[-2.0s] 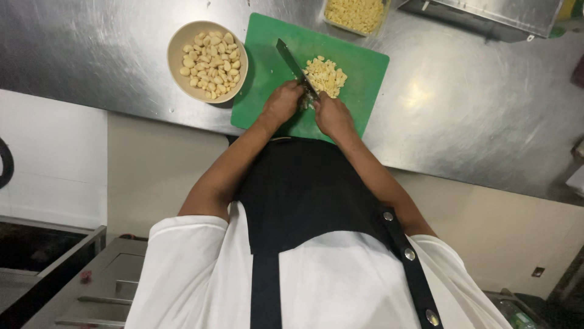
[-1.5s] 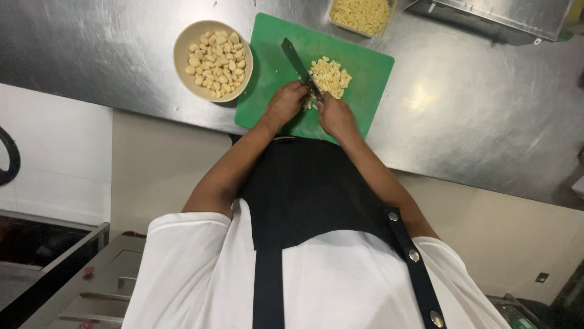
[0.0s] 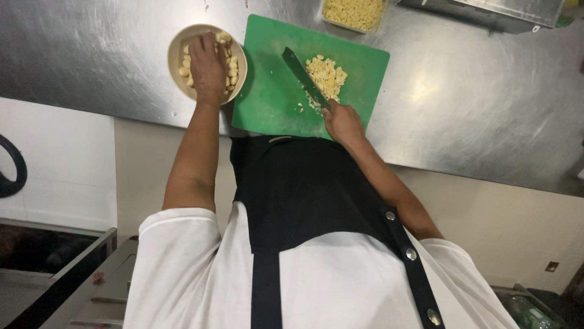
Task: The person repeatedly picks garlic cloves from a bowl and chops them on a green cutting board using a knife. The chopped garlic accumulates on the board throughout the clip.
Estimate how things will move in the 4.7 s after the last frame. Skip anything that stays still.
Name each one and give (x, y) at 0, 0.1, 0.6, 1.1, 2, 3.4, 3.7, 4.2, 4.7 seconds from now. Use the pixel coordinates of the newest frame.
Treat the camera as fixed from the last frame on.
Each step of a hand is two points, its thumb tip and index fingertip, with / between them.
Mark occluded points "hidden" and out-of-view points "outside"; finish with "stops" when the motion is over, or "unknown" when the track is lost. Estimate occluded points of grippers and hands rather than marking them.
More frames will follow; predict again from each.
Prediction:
kitchen knife with dark blade: (307, 80) (299, 87) (310, 81) (310, 76) (304, 72) (304, 65) (300, 65) (302, 65) (304, 68)
handful of peeled garlic cloves: hidden (212, 40) (199, 44) (277, 92) (262, 91) stops
left hand: (221, 46)/(212, 36) (215, 43)/(211, 38) (204, 34)/(202, 35) (286, 105)/(280, 84) (299, 88)/(305, 84) (302, 96)/(307, 90) (301, 97)/(306, 91) (305, 97)/(308, 93) (288, 89)/(291, 85)
right hand: (322, 112)/(327, 110) (321, 115)/(325, 114) (325, 112)/(331, 110) (323, 106)/(328, 103) (323, 105)/(328, 104) (320, 99)/(324, 95) stops

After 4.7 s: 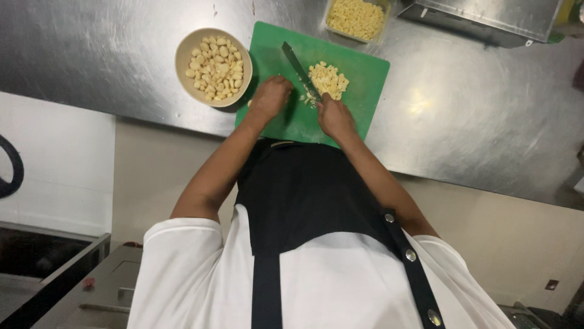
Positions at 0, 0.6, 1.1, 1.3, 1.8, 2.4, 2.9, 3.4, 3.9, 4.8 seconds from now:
left hand: (286, 93)/(290, 90) (301, 99)/(302, 94) (303, 97)/(305, 94) (302, 100)/(304, 96) (299, 98)/(304, 97) stops

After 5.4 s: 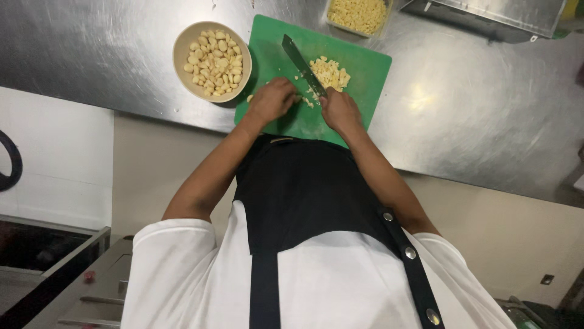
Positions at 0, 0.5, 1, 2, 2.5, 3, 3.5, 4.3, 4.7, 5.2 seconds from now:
left hand: (291, 100)/(293, 93) (299, 89)/(306, 86) (301, 90)/(305, 89) (298, 91)/(304, 88) (299, 91)/(306, 87) (298, 93)/(303, 90) (297, 94)/(300, 93) (288, 96)/(291, 94) (298, 91)/(302, 89) (295, 92)/(301, 92)

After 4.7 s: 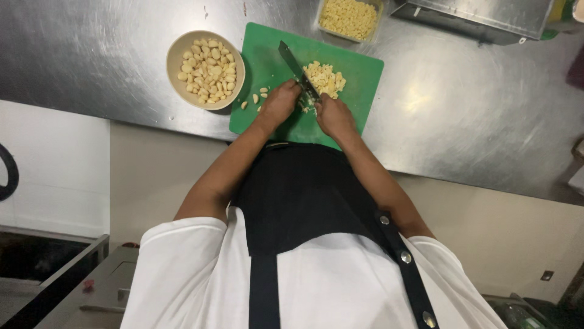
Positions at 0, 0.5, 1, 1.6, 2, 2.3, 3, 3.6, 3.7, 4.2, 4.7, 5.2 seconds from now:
left hand: (294, 96)/(298, 93) (292, 97)/(297, 96) (291, 98)/(298, 93) (298, 100)/(298, 95) (271, 113)/(273, 104) (279, 106)/(280, 100) (297, 96)/(300, 94) stops

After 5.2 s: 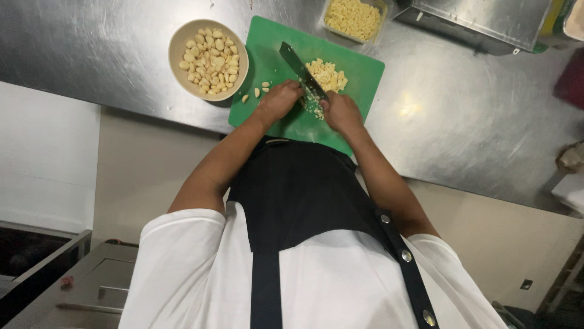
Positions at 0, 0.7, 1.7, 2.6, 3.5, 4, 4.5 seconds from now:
left hand: (294, 97)/(301, 95) (285, 86)/(287, 80) (296, 95)/(299, 90) (296, 98)/(300, 95) (287, 100)/(290, 96) (296, 97)/(300, 90) (306, 106)/(302, 94)

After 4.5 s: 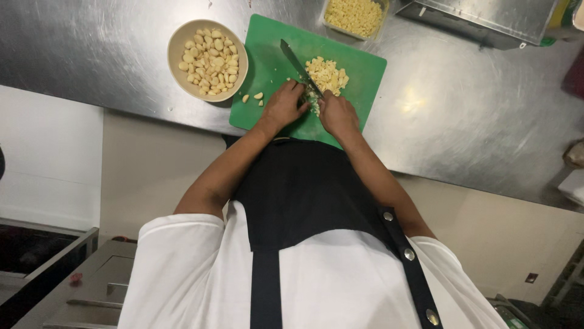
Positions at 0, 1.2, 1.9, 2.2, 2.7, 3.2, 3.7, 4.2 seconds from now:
left hand: (306, 105)/(302, 92) (302, 96)/(302, 85) (291, 85)/(294, 76) (293, 86)/(298, 82) (297, 92)/(302, 90) (299, 93)/(302, 90) (297, 92)/(300, 86) (303, 96)/(303, 93)

